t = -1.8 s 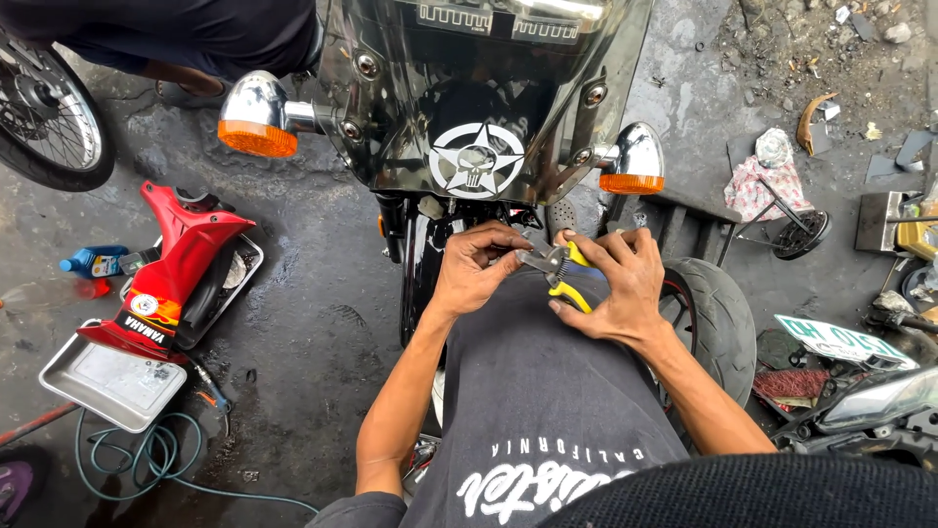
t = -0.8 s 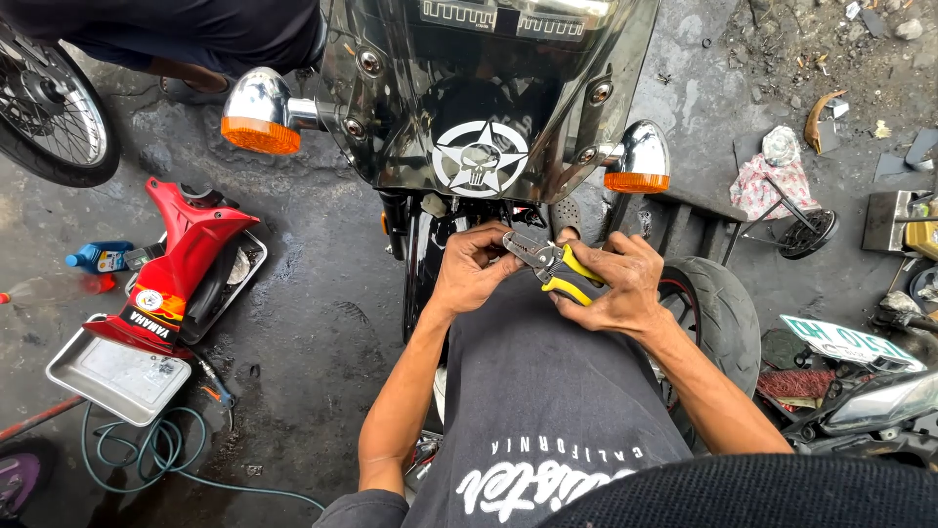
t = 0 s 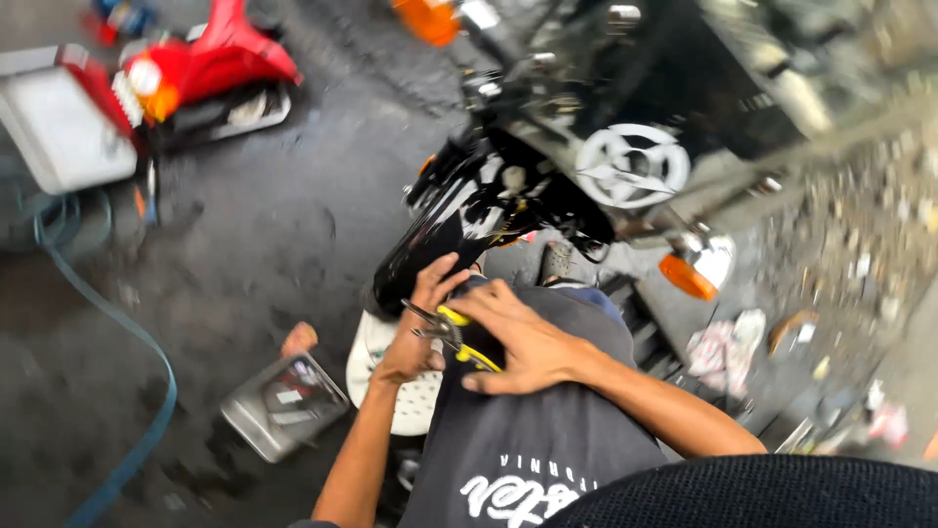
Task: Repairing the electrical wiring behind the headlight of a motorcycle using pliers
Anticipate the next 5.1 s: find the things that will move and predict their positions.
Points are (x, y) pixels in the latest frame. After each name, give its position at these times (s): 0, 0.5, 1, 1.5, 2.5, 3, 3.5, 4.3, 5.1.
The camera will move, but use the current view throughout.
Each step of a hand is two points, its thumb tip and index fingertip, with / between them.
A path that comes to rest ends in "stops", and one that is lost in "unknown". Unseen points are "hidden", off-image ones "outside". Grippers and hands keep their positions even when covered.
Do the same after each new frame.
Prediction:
yellow-handled wire stripper pliers: (456, 337) (466, 379) (441, 397) (419, 377) hidden hidden hidden hidden hidden
small black bulb socket with wires: (486, 362) (456, 402) hidden hidden (572, 285) hidden hidden (567, 235) (566, 224)
left hand: (440, 365)/(452, 265) (462, 382)/(453, 381) (435, 395)/(426, 394) (407, 383)/(381, 401) (533, 173)/(539, 162) (528, 181)/(528, 183) (554, 181)/(546, 182) (555, 181)/(556, 181) (555, 185)/(560, 184)
right hand: (471, 388)/(448, 315) (455, 409)/(462, 397) (456, 432)/(429, 359) (519, 334)/(529, 292) (564, 257)/(564, 244) (528, 216)/(528, 206) (555, 207)/(560, 209) (550, 204)/(569, 213) (552, 195)/(574, 212)

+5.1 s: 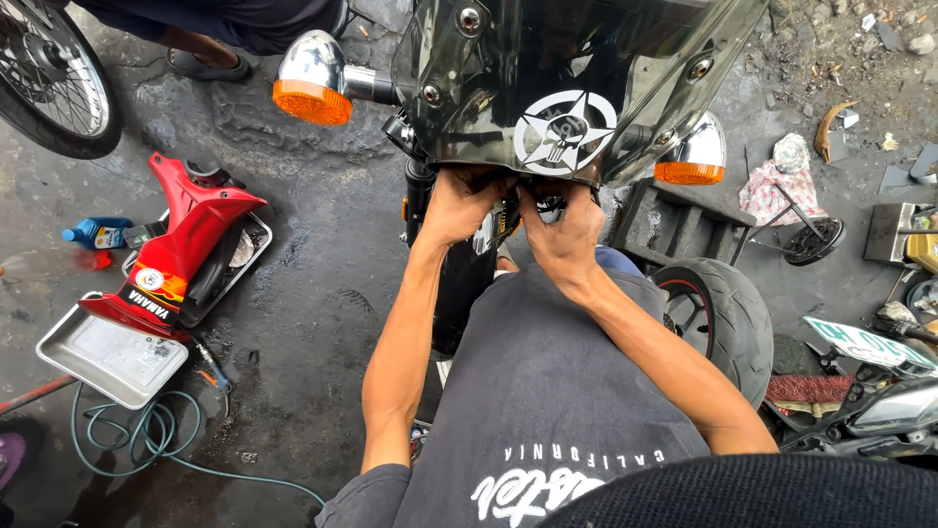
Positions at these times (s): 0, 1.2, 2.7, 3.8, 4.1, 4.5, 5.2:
small black bulb socket with wires: (548, 202) (535, 218) (542, 195) stops
left hand: (516, 176)/(521, 173) (514, 164)/(515, 170) (518, 169)/(509, 154) stops
right hand: (520, 185)/(549, 187) (513, 203)/(526, 209) (530, 185)/(534, 196) (527, 177)/(537, 180) stops

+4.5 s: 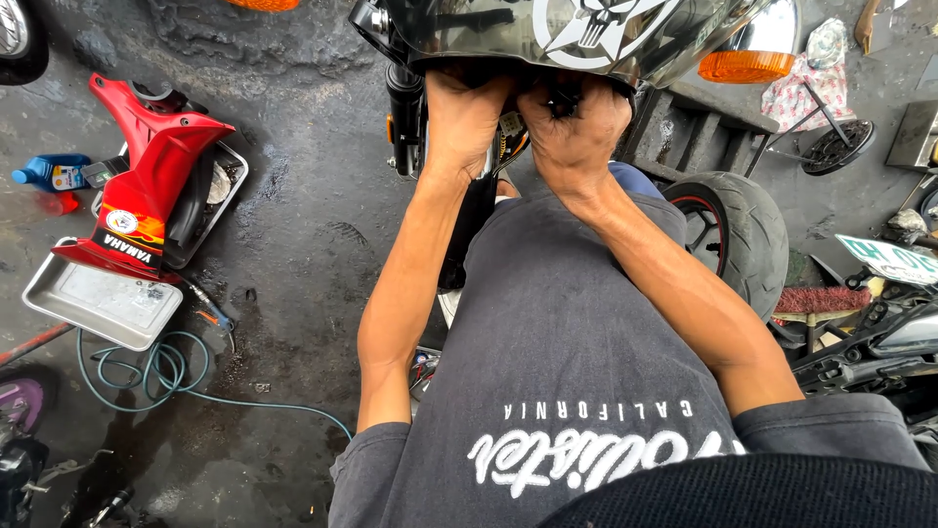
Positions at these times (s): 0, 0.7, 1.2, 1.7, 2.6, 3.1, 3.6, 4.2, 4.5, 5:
small black bulb socket with wires: (563, 103) (562, 102) (560, 107) (560, 107) (553, 114) (568, 123) (557, 113) (552, 108) (552, 121) (549, 106)
left hand: (526, 69)/(514, 45) (526, 69)/(520, 51) (532, 70)/(525, 57) (529, 69)/(523, 60) (518, 86)/(509, 66) (529, 85)/(520, 77) (522, 61)/(518, 70) (513, 76)/(513, 82) (515, 74)/(517, 79) (508, 81)/(510, 83)
right hand: (546, 87)/(558, 84) (548, 87)/(557, 87) (544, 78)/(557, 69) (546, 81)/(554, 88) (527, 109)/(557, 92) (541, 94)/(546, 90) (531, 70)/(532, 70) (536, 74)/(532, 71) (531, 94)/(521, 89) (530, 76)/(545, 81)

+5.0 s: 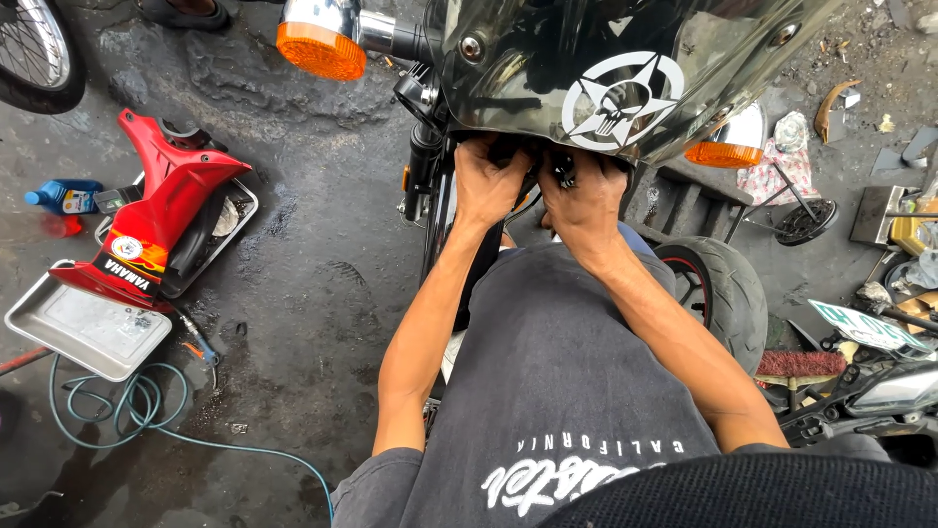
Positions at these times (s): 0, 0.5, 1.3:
left hand: (528, 149)/(529, 150) (525, 151)/(526, 144) (522, 172)/(497, 144)

